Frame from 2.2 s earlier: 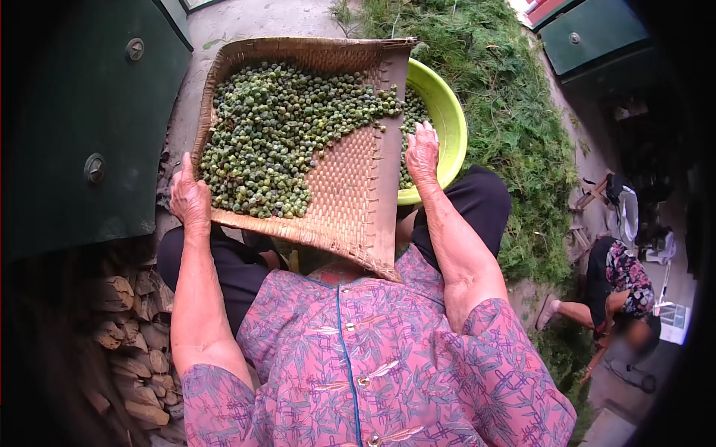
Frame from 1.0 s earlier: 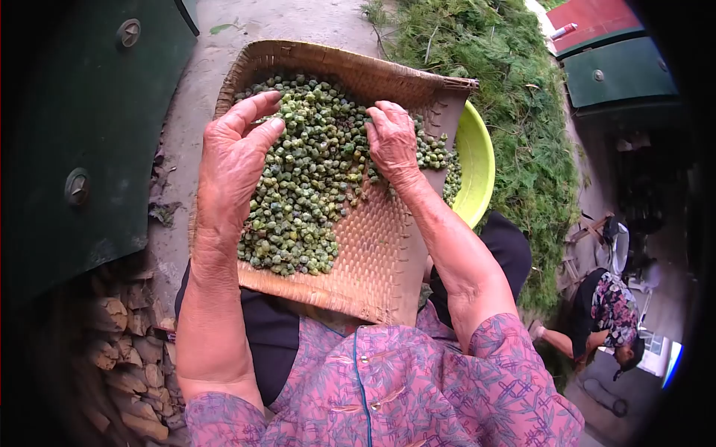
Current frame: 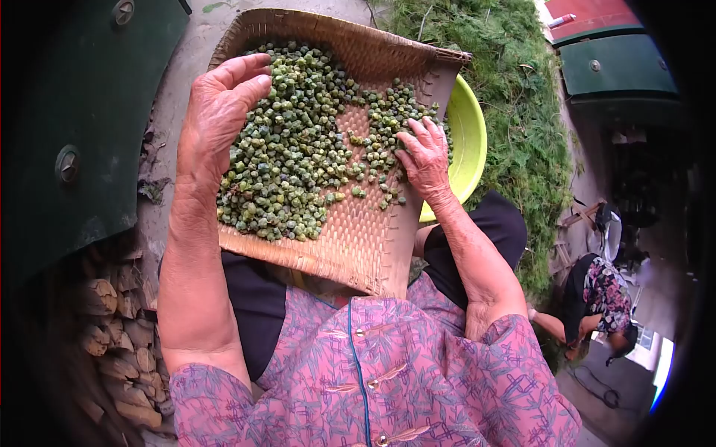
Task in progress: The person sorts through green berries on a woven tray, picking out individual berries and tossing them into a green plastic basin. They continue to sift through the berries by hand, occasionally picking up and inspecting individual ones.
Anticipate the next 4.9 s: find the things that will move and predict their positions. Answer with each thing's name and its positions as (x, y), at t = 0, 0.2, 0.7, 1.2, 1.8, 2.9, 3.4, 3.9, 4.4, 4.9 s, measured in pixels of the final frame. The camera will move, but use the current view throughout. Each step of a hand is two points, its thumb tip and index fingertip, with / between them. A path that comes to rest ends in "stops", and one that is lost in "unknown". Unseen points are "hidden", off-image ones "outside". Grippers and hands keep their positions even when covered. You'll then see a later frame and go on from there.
left hand: (268, 76)/(267, 56) (266, 75)/(266, 55) (271, 77)/(270, 56) (267, 78)/(267, 59) (272, 81)/(271, 62) (279, 86)/(279, 65) (279, 90)/(280, 68) (280, 94)/(280, 72) unknown
right hand: (401, 151)/(401, 135) (387, 135)/(387, 119) (329, 210)/(328, 191) (400, 148)/(402, 135) (360, 107)/(361, 85) (351, 108)/(358, 87) (425, 124)/(428, 121) (380, 128)/(384, 117) (417, 132)/(421, 125) (368, 153)/(368, 137)

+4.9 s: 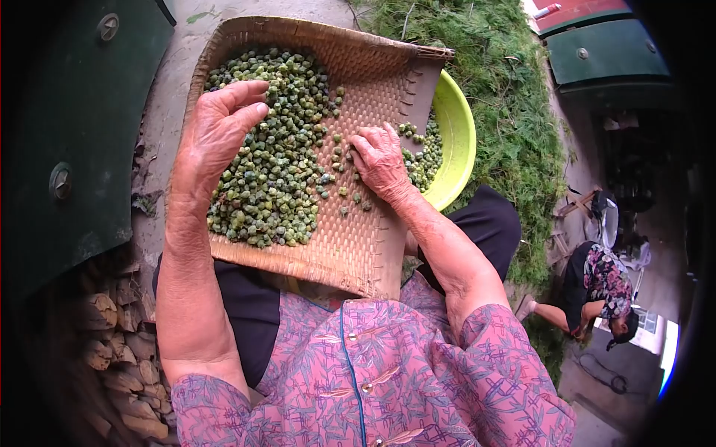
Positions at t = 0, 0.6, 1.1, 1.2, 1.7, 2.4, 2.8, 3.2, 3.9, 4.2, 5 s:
right hand: (354, 154)/(353, 139) (372, 172)/(376, 162) (377, 166)/(374, 156) (394, 152)/(393, 143) (335, 159)/(336, 145) (341, 140)/(348, 127) (373, 161)/(377, 153) (364, 146)/(365, 133) (386, 166)/(392, 155) (398, 169)/(401, 160) (327, 97)/(328, 89)

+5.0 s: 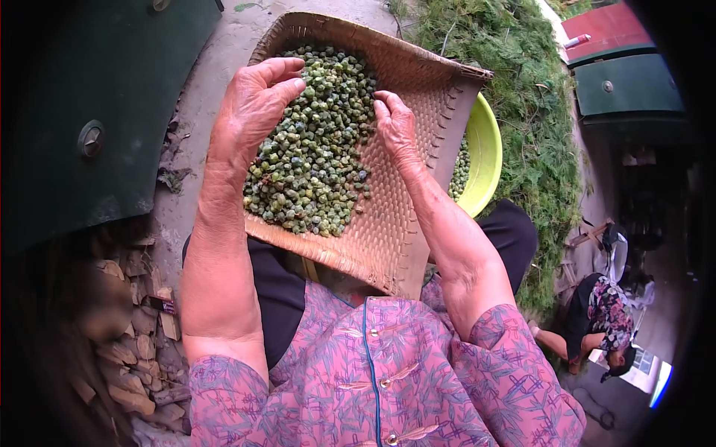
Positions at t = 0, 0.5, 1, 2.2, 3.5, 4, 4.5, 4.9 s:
left hand: (303, 81)/(301, 63) (298, 75)/(296, 57) (303, 80)/(298, 63) (298, 79)/(296, 60) (386, 240)/(382, 231) (359, 229)/(360, 224) (346, 224)/(344, 207) (373, 216)/(364, 201)
right hand: (376, 100)/(378, 93) (355, 104)/(360, 102) (335, 181)/(341, 169) (357, 144)/(356, 128) (380, 232)/(375, 232) (374, 228)/(371, 230) (351, 308)/(355, 304) (444, 240)/(442, 229)

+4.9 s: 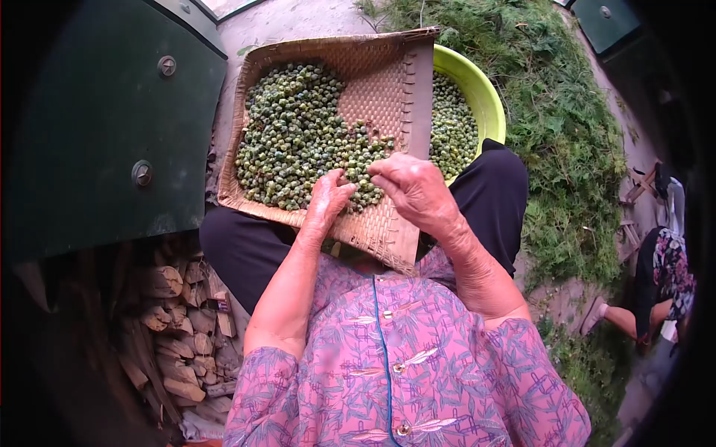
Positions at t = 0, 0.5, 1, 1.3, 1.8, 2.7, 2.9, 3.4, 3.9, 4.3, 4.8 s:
left hand: (352, 186)/(347, 176) (366, 149)/(367, 131) (312, 150)/(313, 143) (321, 166)/(323, 158) (310, 196)/(315, 189) (341, 190)/(340, 170) (343, 194)/(340, 172) (341, 203)/(348, 182) (368, 191)/(364, 183) (368, 177)/(365, 175) (358, 174)/(361, 175)
right hand: (376, 179)/(376, 171) (451, 125)/(445, 118) (435, 126)/(429, 121) (431, 127)/(424, 123) (424, 127)/(416, 123) (416, 133)/(409, 127) (414, 133)/(406, 128) (410, 133)/(403, 129) (389, 110)/(387, 104) (395, 130)/(392, 125) (369, 181)/(364, 171)

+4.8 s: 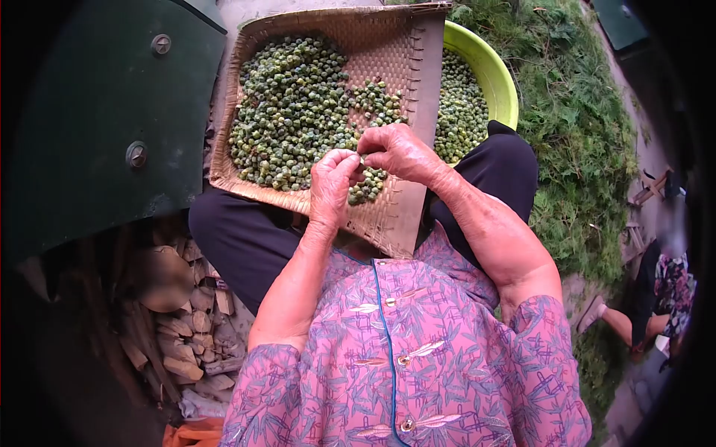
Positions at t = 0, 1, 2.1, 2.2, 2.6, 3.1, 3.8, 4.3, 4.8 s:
left hand: (356, 156)/(360, 157) (310, 158)/(308, 134) (362, 126)/(373, 95) (361, 147)/(375, 115) (312, 153)/(308, 131) (347, 121)/(324, 100) (287, 165)/(280, 161) (301, 149)/(294, 149) (330, 132)/(313, 114)
right hand: (368, 164)/(363, 152) (387, 112)/(382, 100) (415, 88)/(409, 78) (415, 89)/(409, 79) (413, 91)/(405, 82) (407, 87)/(400, 79) (411, 91)/(403, 84) (407, 91)/(400, 83) (403, 93)/(397, 83)

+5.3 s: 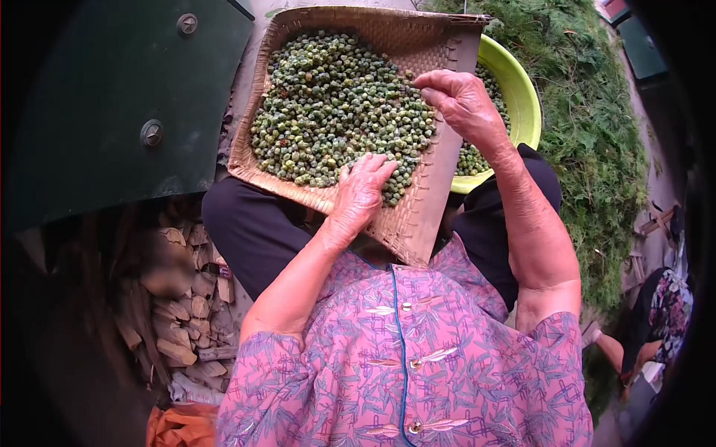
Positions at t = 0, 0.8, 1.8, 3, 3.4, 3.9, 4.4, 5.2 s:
left hand: (373, 185)/(391, 163) (372, 185)/(375, 181) (360, 156)/(355, 145) (402, 131)/(401, 124) (408, 127)/(405, 125) (401, 103)/(402, 101) (382, 107)/(386, 107) (344, 215)/(344, 211)
right hand: (424, 90)/(418, 81) (420, 61)/(416, 53) (422, 65)/(417, 58) (421, 67)/(414, 62) (424, 65)/(416, 60) (418, 97)/(412, 81) (403, 110)/(395, 104) (413, 59)/(404, 78)

